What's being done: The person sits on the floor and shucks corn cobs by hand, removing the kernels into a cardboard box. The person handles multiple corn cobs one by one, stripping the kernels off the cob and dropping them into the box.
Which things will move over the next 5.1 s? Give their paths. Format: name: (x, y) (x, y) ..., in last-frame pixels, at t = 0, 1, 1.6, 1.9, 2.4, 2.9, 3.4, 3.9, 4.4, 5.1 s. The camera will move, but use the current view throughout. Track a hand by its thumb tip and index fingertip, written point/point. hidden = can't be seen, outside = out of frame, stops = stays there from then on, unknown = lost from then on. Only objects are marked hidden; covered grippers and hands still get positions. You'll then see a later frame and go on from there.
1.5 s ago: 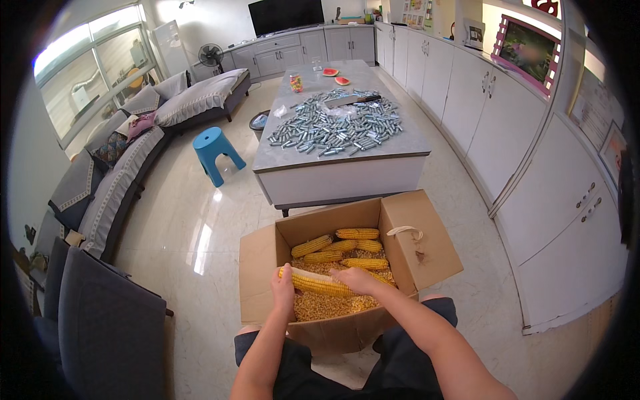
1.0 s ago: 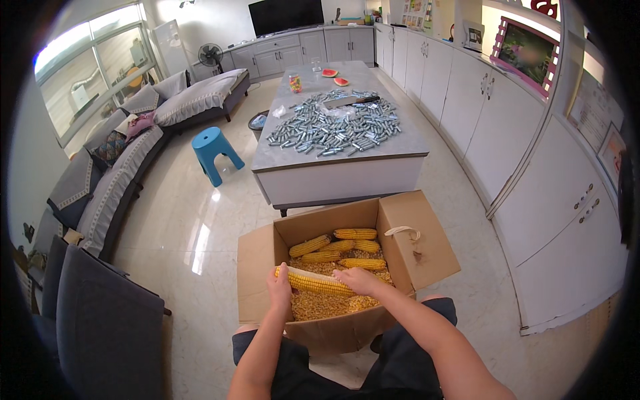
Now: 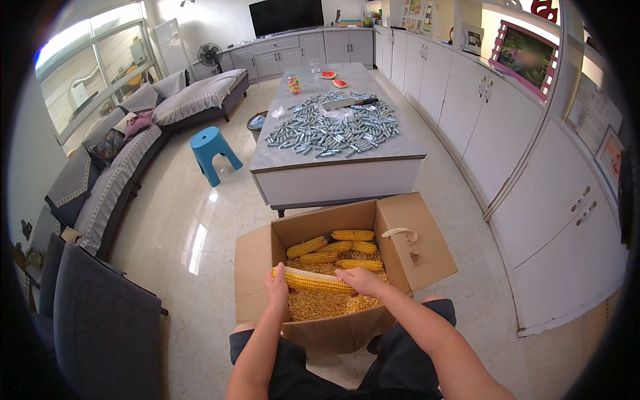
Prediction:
left hand: (280, 264)/(286, 268) (274, 263)/(281, 268) (281, 262)/(288, 267) (284, 262)/(290, 256) (291, 265)/(293, 262) (290, 265)/(295, 268) (293, 266)/(301, 266) (289, 264)/(302, 263) (293, 266)/(304, 268) (303, 269)/(300, 269)
right hand: (336, 272)/(338, 281) (344, 269)/(334, 275) (341, 264)/(340, 258) (338, 280)/(339, 277) (337, 296)/(342, 285) (337, 303)/(343, 290) (340, 298)/(348, 290) stops

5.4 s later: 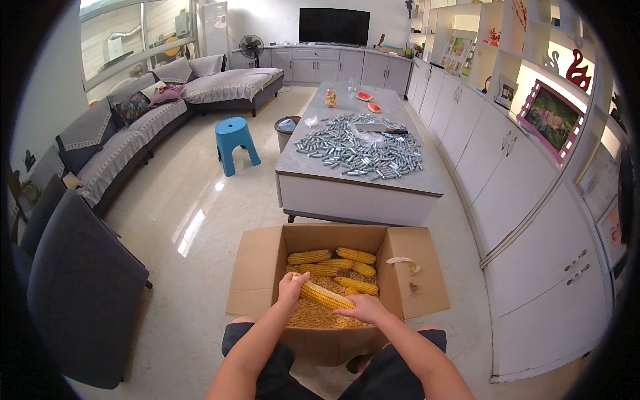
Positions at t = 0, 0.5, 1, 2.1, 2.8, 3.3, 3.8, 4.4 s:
left hand: (309, 274)/(303, 276) (312, 277)/(303, 275) (315, 262)/(305, 264) (331, 268)/(320, 274) (319, 264)/(311, 272) (314, 261)/(310, 267) (323, 265)/(315, 271) (317, 264)/(310, 271)
right hand: (336, 313)/(346, 307) (339, 309)/(348, 305) (340, 304)/(351, 299) (335, 277)/(331, 280) (332, 278)/(327, 278) (332, 280)/(332, 283) (342, 275)/(335, 281) (340, 280)/(338, 287)

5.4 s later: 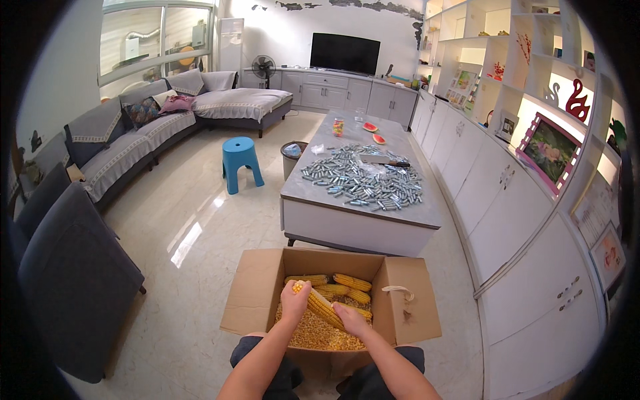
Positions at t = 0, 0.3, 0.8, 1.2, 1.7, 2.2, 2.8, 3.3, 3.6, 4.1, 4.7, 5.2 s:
left hand: (308, 282)/(304, 288) (311, 283)/(307, 289) (303, 282)/(300, 289) (296, 279)/(294, 285) (301, 282)/(297, 288) (292, 279)/(292, 285) (290, 279)/(291, 286) (291, 279)/(292, 285) (290, 279)/(291, 286) stops
right hand: (335, 305)/(332, 308) (339, 303)/(335, 306) (338, 305)/(337, 309) (339, 305)/(335, 308) (339, 306)/(337, 311) (340, 306)/(335, 309) (342, 306)/(337, 308) (346, 303)/(340, 306) (348, 303)/(341, 310) (352, 300)/(343, 307) (356, 298)/(346, 302) (360, 295)/(348, 296)

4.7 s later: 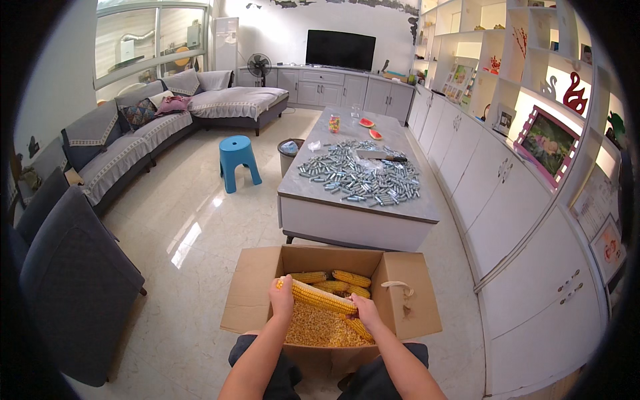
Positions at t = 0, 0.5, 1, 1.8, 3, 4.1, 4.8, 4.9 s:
partly shelled yellow corn cob: (319, 298) (317, 294) (322, 296) (324, 296) (325, 306) (323, 306) (329, 311) (329, 312)
left hand: (288, 276)/(289, 282) (283, 274)/(286, 281) (290, 276)/(291, 283) (295, 276)/(296, 281) (317, 287)/(313, 285) (320, 289)/(311, 288) (323, 289)/(317, 290) (323, 289)/(316, 289)
right hand: (354, 294)/(345, 298) (358, 291)/(346, 293) (360, 290)/(351, 296) (354, 292)/(356, 285) (326, 320)/(342, 313) (326, 319)/(339, 315) (337, 299)/(337, 310) (337, 297)/(338, 313)

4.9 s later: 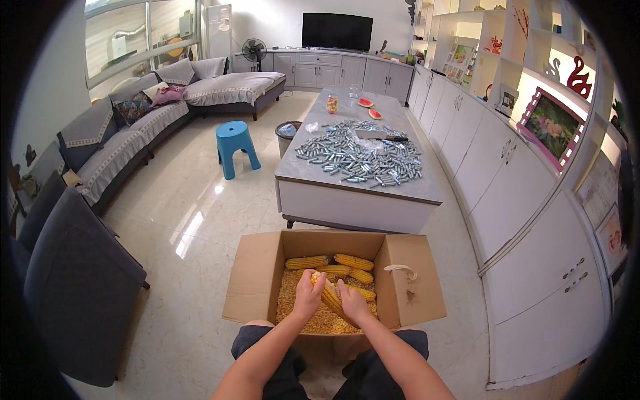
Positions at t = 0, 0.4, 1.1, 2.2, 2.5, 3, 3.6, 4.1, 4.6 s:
partly shelled yellow corn cob: (331, 299) (325, 296) (323, 293) (322, 292) (324, 294) (320, 291) (322, 289) (323, 288) (327, 288)
left hand: (324, 275)/(318, 276) (311, 269)/(310, 274) (309, 268)/(308, 273) (297, 264)/(299, 271) (299, 265)/(299, 272) (291, 263)/(294, 270) (286, 264)/(292, 270) stops
right hand: (339, 283)/(341, 299) (331, 290)/(328, 293) (337, 293)/(336, 297) (339, 295)/(339, 298) (342, 291)/(344, 297) (346, 293)/(342, 300) (352, 291)/(344, 293) (356, 286)/(345, 292) (365, 277)/(351, 283)

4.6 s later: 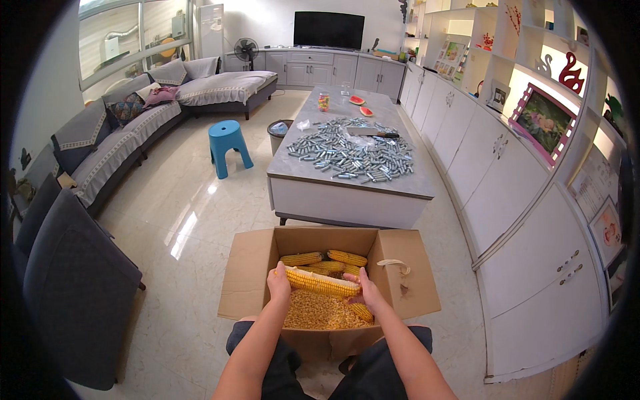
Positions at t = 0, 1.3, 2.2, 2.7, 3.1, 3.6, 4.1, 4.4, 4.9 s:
partly shelled yellow corn cob: (320, 283) (322, 287) (323, 289) (326, 291) (326, 294) (323, 297) (325, 295) (324, 297) (327, 292)
left hand: (279, 262)/(285, 267) (311, 268)/(302, 272) (297, 267)/(309, 271) (304, 269)/(309, 274) (312, 277)/(308, 277) (311, 275)/(306, 278) (316, 281)/(306, 278) (317, 279)/(306, 278) (320, 275)/(315, 274)
right hand: (358, 272)/(344, 277) (333, 302)/(337, 282) (334, 307)/(339, 287) (336, 308)/(340, 289) (335, 308)/(340, 290) (331, 312)/(336, 294) (332, 310)/(335, 294) (330, 312)/(336, 295) (332, 291)/(333, 289)

